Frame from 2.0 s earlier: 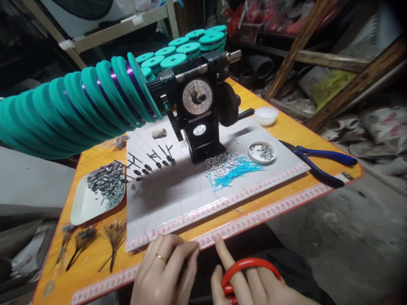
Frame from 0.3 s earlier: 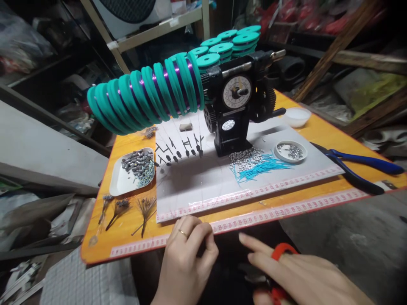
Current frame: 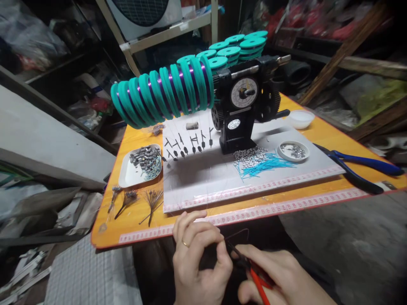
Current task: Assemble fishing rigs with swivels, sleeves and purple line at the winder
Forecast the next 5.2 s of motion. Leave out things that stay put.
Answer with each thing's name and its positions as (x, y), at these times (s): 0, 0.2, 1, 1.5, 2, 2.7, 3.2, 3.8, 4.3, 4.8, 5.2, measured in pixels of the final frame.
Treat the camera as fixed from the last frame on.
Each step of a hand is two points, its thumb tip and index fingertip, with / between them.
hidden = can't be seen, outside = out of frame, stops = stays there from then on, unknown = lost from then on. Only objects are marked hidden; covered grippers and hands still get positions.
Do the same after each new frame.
red-handled scissors: (253, 274) (253, 278) (255, 281) (256, 273) (287, 280) (273, 255) (267, 240) (280, 248) (270, 249) stops
bunch of purple fishing line strands: (225, 240) (224, 246) (226, 246) (182, 235) (241, 258) (232, 246) (239, 218) (240, 213) (224, 216) (221, 218) (220, 218)
left hand: (212, 238)/(225, 243) (213, 244)/(225, 252) (217, 247)/(230, 252) (181, 261)/(196, 258) (231, 256)/(241, 260) (220, 253)/(233, 259) (232, 222)/(235, 227) (232, 215)/(238, 220) (213, 220)/(219, 226) (207, 224)/(215, 228) (208, 221)/(215, 226)
right hand: (244, 275)/(232, 260) (242, 281)/(229, 259) (239, 280)/(235, 277) (235, 261)/(240, 251) (249, 255)/(253, 258) (254, 250)/(243, 251) (274, 235)/(247, 223) (279, 240)/(254, 227) (275, 243)/(249, 236) (279, 244)/(247, 236) (276, 249)/(248, 235)

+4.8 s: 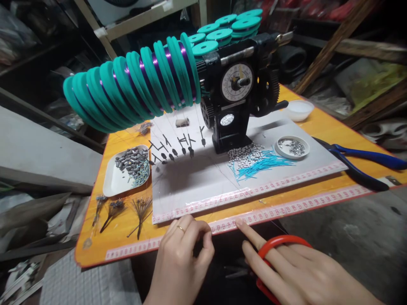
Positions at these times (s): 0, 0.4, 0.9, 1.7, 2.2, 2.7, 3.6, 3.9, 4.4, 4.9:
red-handled scissors: (267, 264) (268, 265) (251, 300) (254, 303) (281, 295) (276, 304) (300, 294) (303, 275) (285, 271) (305, 272)
bunch of purple fishing line strands: (216, 227) (215, 228) (223, 266) (222, 269) (165, 242) (167, 236) (234, 274) (242, 254) (244, 247) (234, 223)
left hand: (201, 234)/(209, 239) (202, 231)/(209, 236) (206, 263)/(219, 274) (212, 268)/(220, 279) (167, 277)/(182, 267) (177, 251)/(189, 252) (235, 279)/(251, 234) (228, 253)/(239, 257) (234, 252)/(245, 255) (225, 225)/(233, 231)
right hand: (280, 258)/(245, 246) (278, 266)/(245, 245) (228, 303)/(222, 289) (229, 304)/outside (253, 286)/(239, 244) (251, 290)/(237, 286) (247, 271)/(250, 272) (255, 250)/(257, 250) (242, 250)/(243, 254) (266, 248)/(260, 236)

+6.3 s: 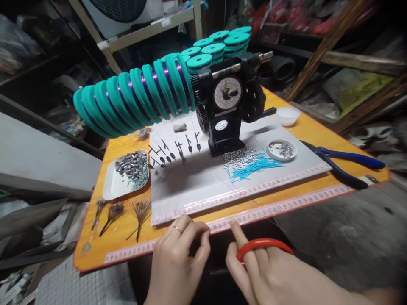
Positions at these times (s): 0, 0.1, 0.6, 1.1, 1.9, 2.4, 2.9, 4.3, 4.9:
red-handled scissors: (251, 257) (250, 257) (251, 261) (253, 260) (251, 296) hidden hidden (270, 285) (271, 239)
bunch of purple fishing line strands: (214, 227) (213, 228) (213, 227) (212, 228) (220, 262) (222, 264) (153, 248) (229, 265) (235, 223)
left hand: (201, 233)/(208, 236) (201, 232)/(207, 236) (201, 231)/(207, 235) (200, 231)/(207, 235) (206, 261)/(218, 272) (208, 265)/(217, 273) (160, 281)/(169, 274) (227, 268)/(238, 243) (224, 223)/(229, 230)
right hand: (260, 260)/(232, 241) (255, 263)/(231, 244) (251, 262)/(229, 243) (258, 263)/(230, 242) (237, 293)/(236, 296) unknown

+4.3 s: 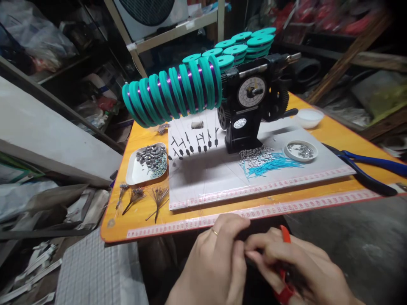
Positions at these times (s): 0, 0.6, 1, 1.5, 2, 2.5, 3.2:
red-handled scissors: (285, 267) (285, 232) (293, 245) (276, 243) (270, 248) (272, 247) (289, 268)
bunch of purple fishing line strands: (245, 247) (249, 215) (246, 214) (243, 213) (226, 216) (226, 216) (223, 222)
left hand: (242, 250)/(255, 227) (239, 214)/(242, 220) (239, 213)/(244, 219) (233, 215)/(237, 220) (214, 219)/(221, 222) (215, 216)/(218, 221) (216, 221)/(223, 225)
right hand: (258, 255)/(263, 267) (274, 225)/(262, 217) (281, 238)/(268, 233) (278, 236)/(253, 226) (275, 245)/(251, 236) (275, 246)/(250, 236) (274, 263)/(258, 251)

